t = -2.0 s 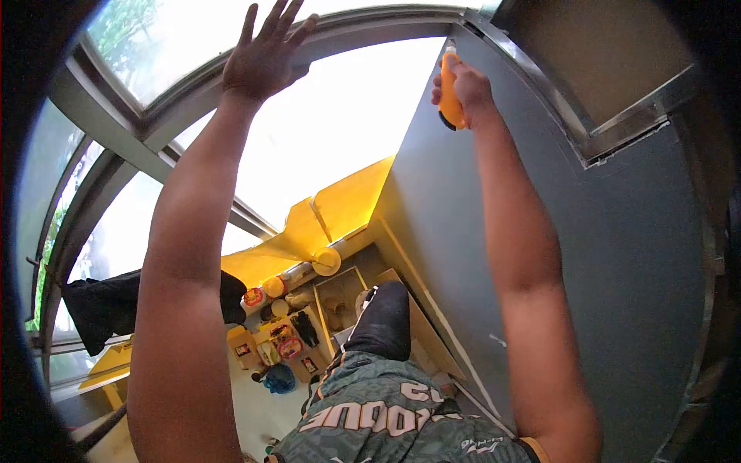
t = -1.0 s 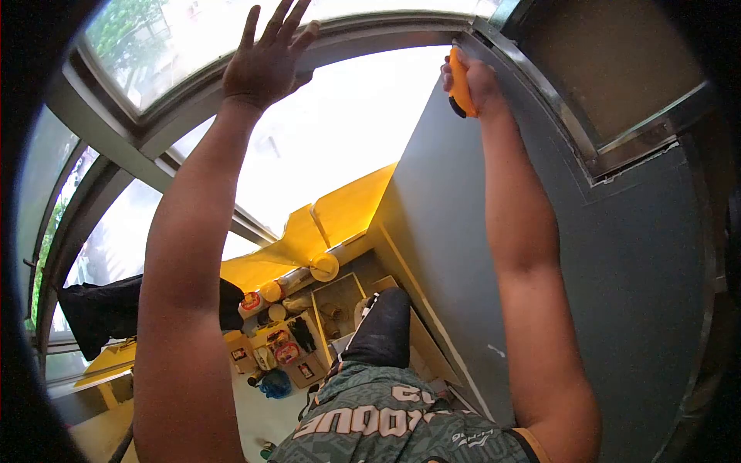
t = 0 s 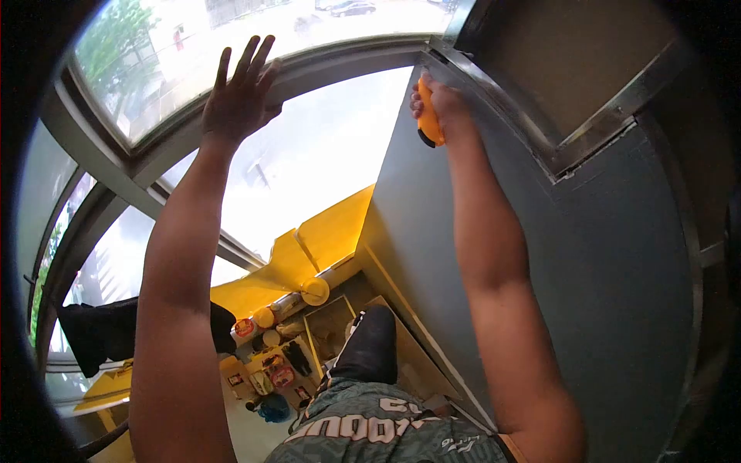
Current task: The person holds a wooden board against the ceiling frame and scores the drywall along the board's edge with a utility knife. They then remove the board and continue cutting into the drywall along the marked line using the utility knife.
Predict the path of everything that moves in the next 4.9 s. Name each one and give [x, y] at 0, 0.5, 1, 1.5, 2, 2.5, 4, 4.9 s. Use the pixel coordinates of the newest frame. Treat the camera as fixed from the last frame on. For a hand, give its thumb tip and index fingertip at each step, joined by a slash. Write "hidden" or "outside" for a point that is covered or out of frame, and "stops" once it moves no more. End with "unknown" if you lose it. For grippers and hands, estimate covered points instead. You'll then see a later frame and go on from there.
orange utility knife: [428, 110] [422, 100] [420, 100] [418, 98] [419, 104] [430, 113] [429, 109] [434, 114]

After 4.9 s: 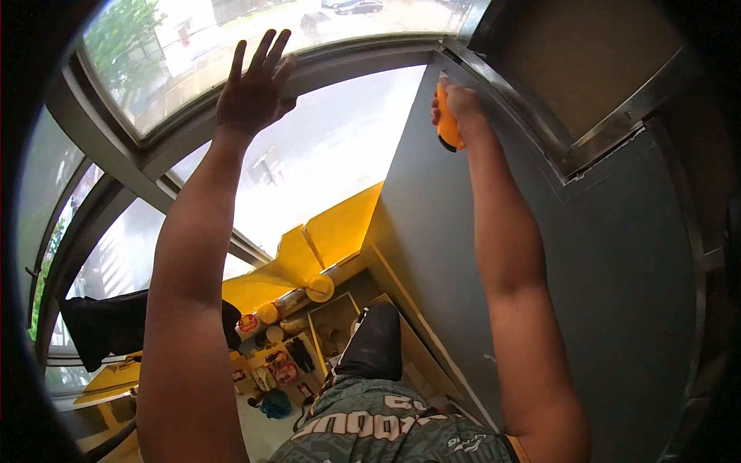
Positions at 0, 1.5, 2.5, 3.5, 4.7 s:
orange utility knife: [447, 113] [473, 139] [502, 171] [531, 208] [559, 256]
right hand: [443, 75]/[437, 90] [470, 98]/[465, 115] [501, 129]/[494, 146] [533, 169]/[524, 184] [565, 219]/[555, 233]

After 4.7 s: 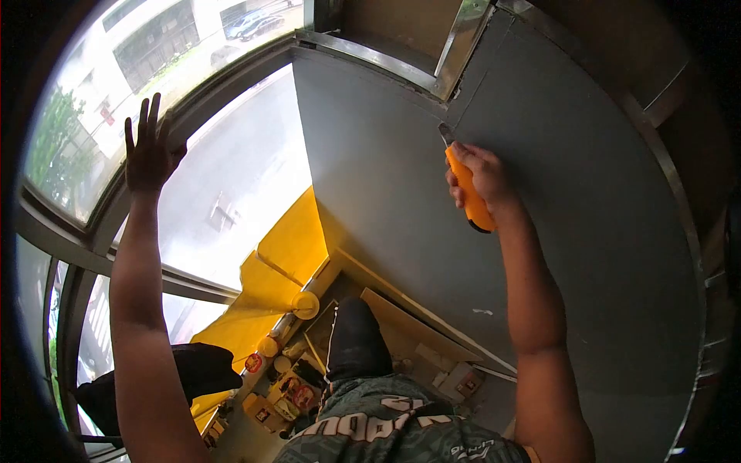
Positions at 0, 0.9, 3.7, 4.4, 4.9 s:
orange utility knife: [465, 181] [477, 190] hidden [524, 135] [494, 95]
right hand: [454, 140]/[452, 159] [468, 150]/[464, 169] [466, 333]/[458, 337] [530, 119]/[514, 119] [502, 73]/[482, 74]

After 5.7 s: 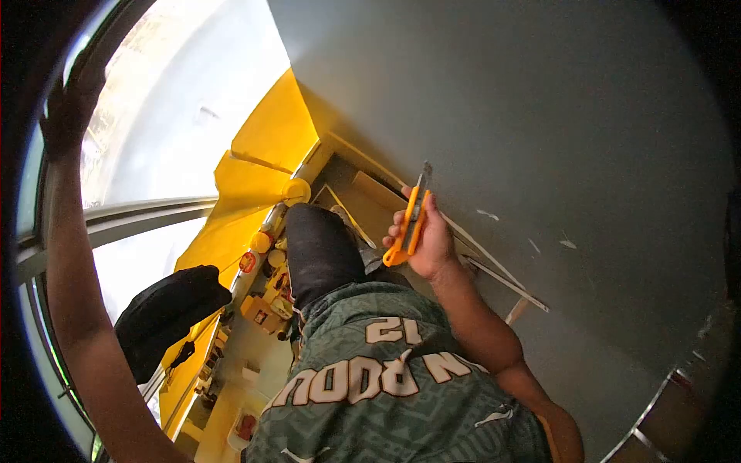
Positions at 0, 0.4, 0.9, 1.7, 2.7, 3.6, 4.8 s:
orange utility knife: [411, 219] [423, 208] [453, 189] hidden hidden hidden outside
right hand: [436, 190]/[405, 189] [432, 183]/[411, 176] [466, 182]/[438, 159] unknown

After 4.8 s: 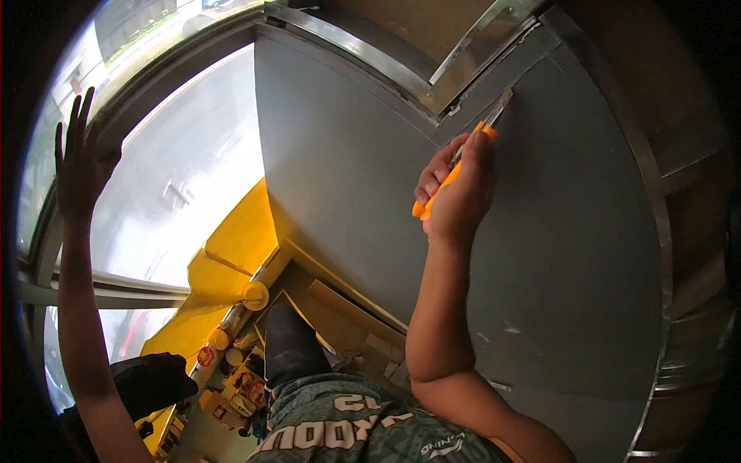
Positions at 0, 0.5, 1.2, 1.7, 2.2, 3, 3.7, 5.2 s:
orange utility knife: [462, 156] [446, 172] [421, 197] [412, 210] [510, 151] [516, 122] [501, 124] [413, 201]
right hand: [485, 128]/[451, 148] [465, 149]/[434, 166] [434, 174]/[414, 193] [428, 184]/[408, 205] [540, 130]/[495, 131] [530, 108]/[492, 124] [514, 98]/[480, 122] [420, 186]/[404, 200]

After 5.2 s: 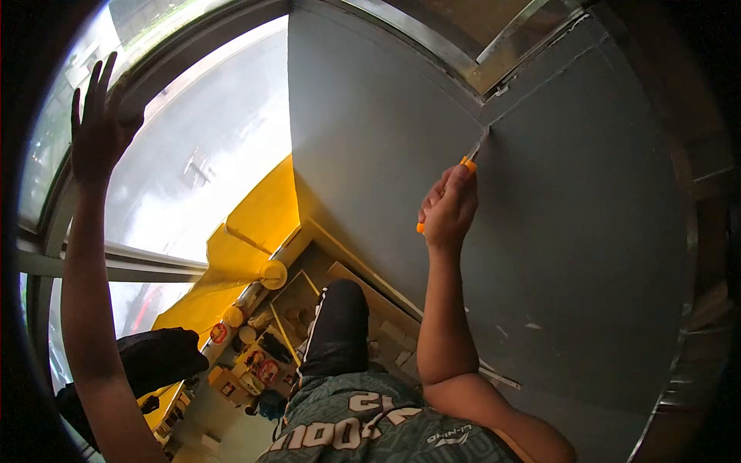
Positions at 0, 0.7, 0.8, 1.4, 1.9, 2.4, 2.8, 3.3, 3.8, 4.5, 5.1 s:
orange utility knife: [455, 181] [444, 173] [445, 178] [383, 281] [459, 230] [530, 134] [549, 107] [548, 103] [550, 109] [494, 140] [459, 169]
right hand: [464, 165]/[446, 179] [455, 159]/[433, 165] [455, 162]/[434, 170] [380, 276]/[380, 278] [472, 210]/[451, 209] [572, 103]/[524, 107] [581, 81]/[542, 89] [584, 75]/[541, 81] [588, 79]/[543, 83] [525, 115]/[488, 119] [482, 145]/[454, 156]

